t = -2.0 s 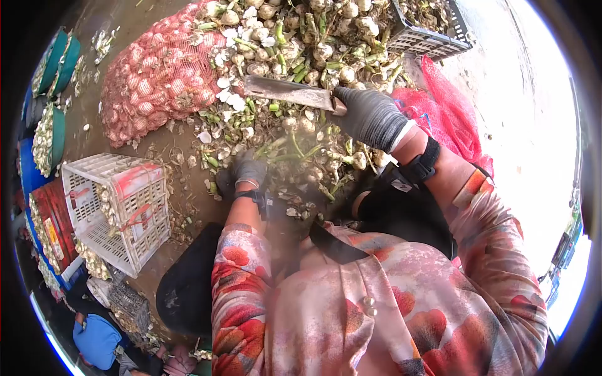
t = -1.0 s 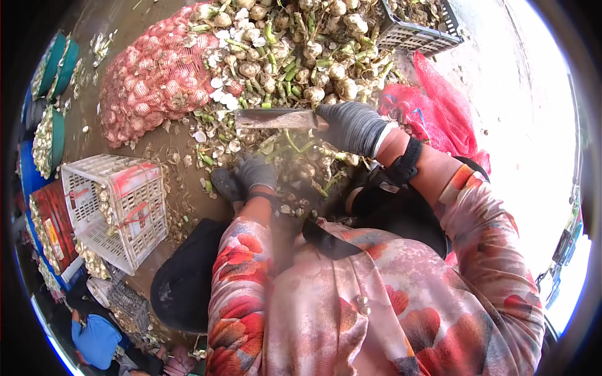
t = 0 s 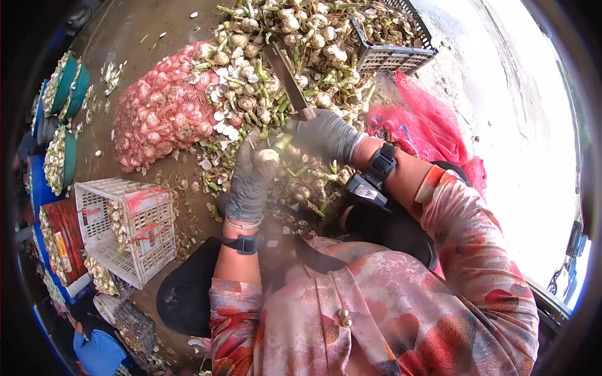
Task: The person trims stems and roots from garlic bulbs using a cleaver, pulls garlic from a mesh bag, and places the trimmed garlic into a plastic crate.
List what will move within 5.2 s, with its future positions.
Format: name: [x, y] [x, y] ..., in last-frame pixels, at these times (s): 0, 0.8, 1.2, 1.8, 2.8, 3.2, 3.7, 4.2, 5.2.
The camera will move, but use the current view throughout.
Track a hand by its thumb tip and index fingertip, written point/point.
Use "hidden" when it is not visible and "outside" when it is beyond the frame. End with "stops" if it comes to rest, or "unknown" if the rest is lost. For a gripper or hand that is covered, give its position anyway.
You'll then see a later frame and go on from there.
steel cleaver: [288, 80] [266, 173] [287, 93] [288, 86] [302, 65] [289, 63] [303, 96] [287, 80] [192, 307]
garlic bulb with stem: [267, 158] [258, 154] [105, 209] hidden hidden hidden hidden hidden hidden
handful of green garlic stalks: hidden hidden hidden hidden hidden [259, 179] [204, 355] [217, 330] hidden
left hand: [277, 154]/[275, 138] [273, 171]/[271, 162] [110, 203]/[112, 186] [258, 179]/[251, 176] [320, 182]/[312, 165] [272, 173]/[271, 159] [200, 351]/[187, 344] [223, 333]/[211, 331] [232, 345]/[221, 349]
right hand: [287, 139]/[292, 135] [310, 163]/[302, 157] [312, 121]/[317, 112] [309, 115]/[317, 110] [328, 106]/[335, 101] [312, 102]/[320, 98] [325, 119]/[322, 114] [313, 107]/[302, 98] [218, 304]/[214, 308]

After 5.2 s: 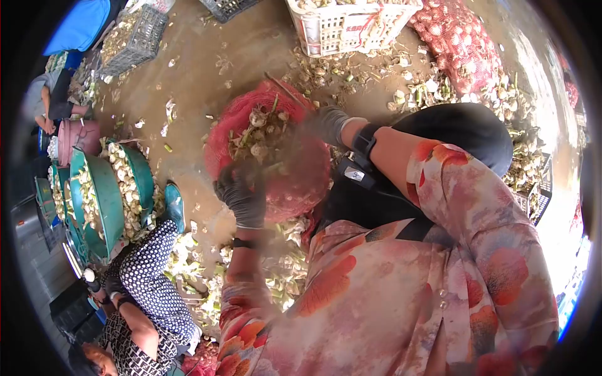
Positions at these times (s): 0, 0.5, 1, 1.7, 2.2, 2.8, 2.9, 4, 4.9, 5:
steel cleaver: [290, 94] [287, 88] outside outside outside outside hidden [546, 218] [506, 189] [503, 193]
partly filled red mesh bag: [271, 155] [272, 150] [241, 130] [256, 39] [287, 93] [291, 76] [289, 77] [452, 78] stops
left hand: [255, 175]/[242, 161] [223, 140]/[225, 140] [113, 151]/[124, 140] [75, 54]/[93, 35] [241, 90]/[246, 62] [291, 17]/[290, 38] [284, 44]/[277, 52] [472, 174]/[472, 157] [504, 195]/[509, 179] [506, 200]/[514, 185]
right hand: [321, 133]/[305, 128] [306, 125]/[308, 120] [283, 50]/[283, 45] outside [331, 25]/[336, 37] [472, 12]/[469, 17] unknown

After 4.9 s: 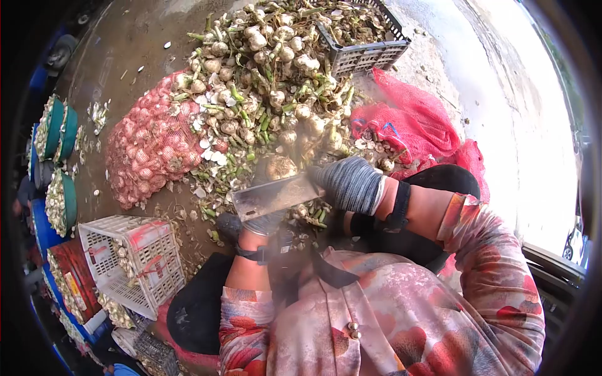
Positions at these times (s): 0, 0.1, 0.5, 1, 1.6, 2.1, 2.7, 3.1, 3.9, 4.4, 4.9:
steel cleaver: [277, 196] [286, 195] [290, 115] [233, 187] [303, 70] [326, 67] [312, 74] [312, 68] [264, 99] [273, 110] [256, 130]
garlic bulb with stem: [279, 169] [282, 172] [266, 182] [173, 230] [111, 267] hidden hidden hidden hidden hidden hidden
handful of garlic stalks and scraps: hidden hidden hidden hidden hidden hidden hidden hidden outside [188, 338] hidden
left hand: [293, 184]/[274, 159] [298, 188]/[278, 161] [293, 192]/[267, 163] [248, 191]/[250, 178] [130, 215]/[134, 203] [329, 172]/[332, 164] [293, 172]/[294, 166] [312, 175]/[307, 166] [158, 372]/[159, 365] [193, 341]/[193, 337] [183, 346]/[181, 343]
right hand: [326, 189]/[319, 179] [333, 185]/[325, 175] [309, 150]/[316, 160] [265, 212]/[267, 185] [311, 109]/[322, 107] [335, 109]/[340, 104] [308, 117]/[317, 109] [313, 105]/[319, 103] [286, 135]/[294, 131] [300, 139]/[303, 134] [294, 164]/[294, 160]

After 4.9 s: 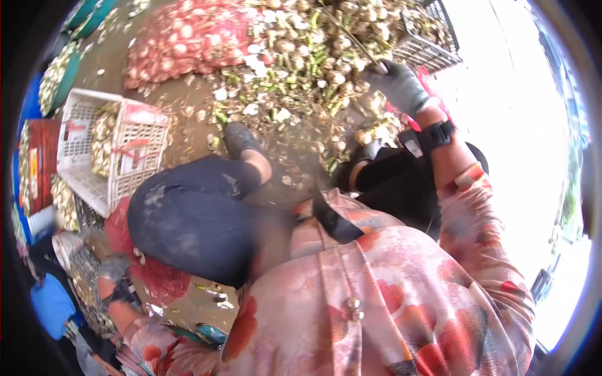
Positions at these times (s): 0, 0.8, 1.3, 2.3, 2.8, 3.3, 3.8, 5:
steel cleaver: [350, 38] [389, 34] [347, 54] [331, 50] [305, 80] [339, 66] [328, 36] [326, 78]
garlic bulb with stem: hidden hidden [314, 107] [306, 59] [290, 73] [311, 75] hidden hidden
left hand: [128, 257]/[127, 253] [321, 131]/[329, 120] [309, 79]/[315, 89] [311, 68]/[320, 64] [291, 92]/[288, 82] [329, 87]/[317, 64] [322, 57]/[327, 62] [327, 96]/[326, 91]
right hand: [368, 78]/[366, 77] [391, 62]/[392, 65] [368, 83]/[371, 80] [332, 79]/[336, 76] [355, 94]/[348, 82] [359, 89]/[361, 89] [336, 79]/[337, 67] [355, 93]/[358, 88]

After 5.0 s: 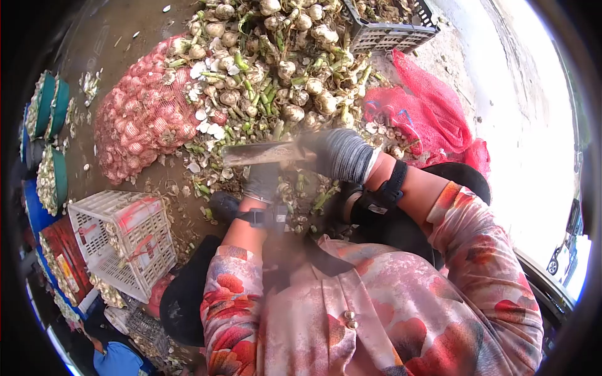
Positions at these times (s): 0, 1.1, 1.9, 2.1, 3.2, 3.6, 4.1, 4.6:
steel cleaver: [268, 153] [247, 184] [277, 141] [318, 72] [311, 128] [284, 78] [243, 190] [275, 175]
garlic bulb with stem: hidden [247, 158] [247, 184] [103, 241] hidden hidden hidden hidden
garlic bulb with stem: hidden hidden hidden hidden [276, 179] [245, 159] [246, 151] [256, 165]
left hand: [285, 154]/[285, 145] [270, 176]/[264, 159] [268, 186]/[252, 172] [109, 238]/[109, 222] [284, 169]/[281, 157] [271, 178]/[248, 145] [259, 175]/[251, 161] [290, 189]/[268, 165]
right hand: [306, 160]/[310, 145] [299, 185]/[295, 169] [327, 157]/[318, 147] [347, 115]/[349, 110] [328, 144]/[338, 135] [272, 140]/[284, 148] [301, 177]/[290, 165] [317, 154]/[315, 145]

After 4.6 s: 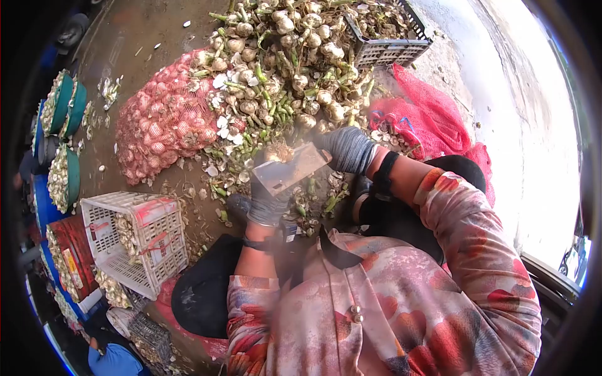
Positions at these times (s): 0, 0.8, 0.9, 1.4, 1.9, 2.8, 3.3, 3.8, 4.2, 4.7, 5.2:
steel cleaver: [292, 168] [310, 147] [313, 145] [325, 131] [287, 105] [259, 189] [319, 105] [403, 28] [386, 29] [324, 120] [280, 104]
large garlic bulb with pale stem: hidden hidden hidden [324, 168] [292, 175] [253, 162] [278, 191] hidden hidden hidden hidden
garlic bulb with stem: hidden hidden hidden hidden hidden [306, 122] [306, 122] [306, 122] [294, 132] [276, 148] [249, 140]
left hand: [306, 176]/[288, 154] [380, 154]/[385, 141] [382, 159]/[386, 145] [326, 145]/[327, 144] [297, 177]/[292, 161] [275, 178]/[245, 150] [279, 189]/[257, 165] [195, 132]/[192, 125] [336, 117]/[332, 110] [286, 153]/[278, 145] [261, 149]/[262, 140]
right hand: [328, 150]/[326, 143] [459, 43]/[458, 59] [443, 39]/[443, 55] [358, 145]/[361, 137] [299, 147]/[312, 144] [311, 182]/[302, 171] [337, 124]/[345, 123] [373, 60]/[374, 57] [372, 72]/[375, 74] [344, 139]/[354, 135] [286, 153]/[289, 142]

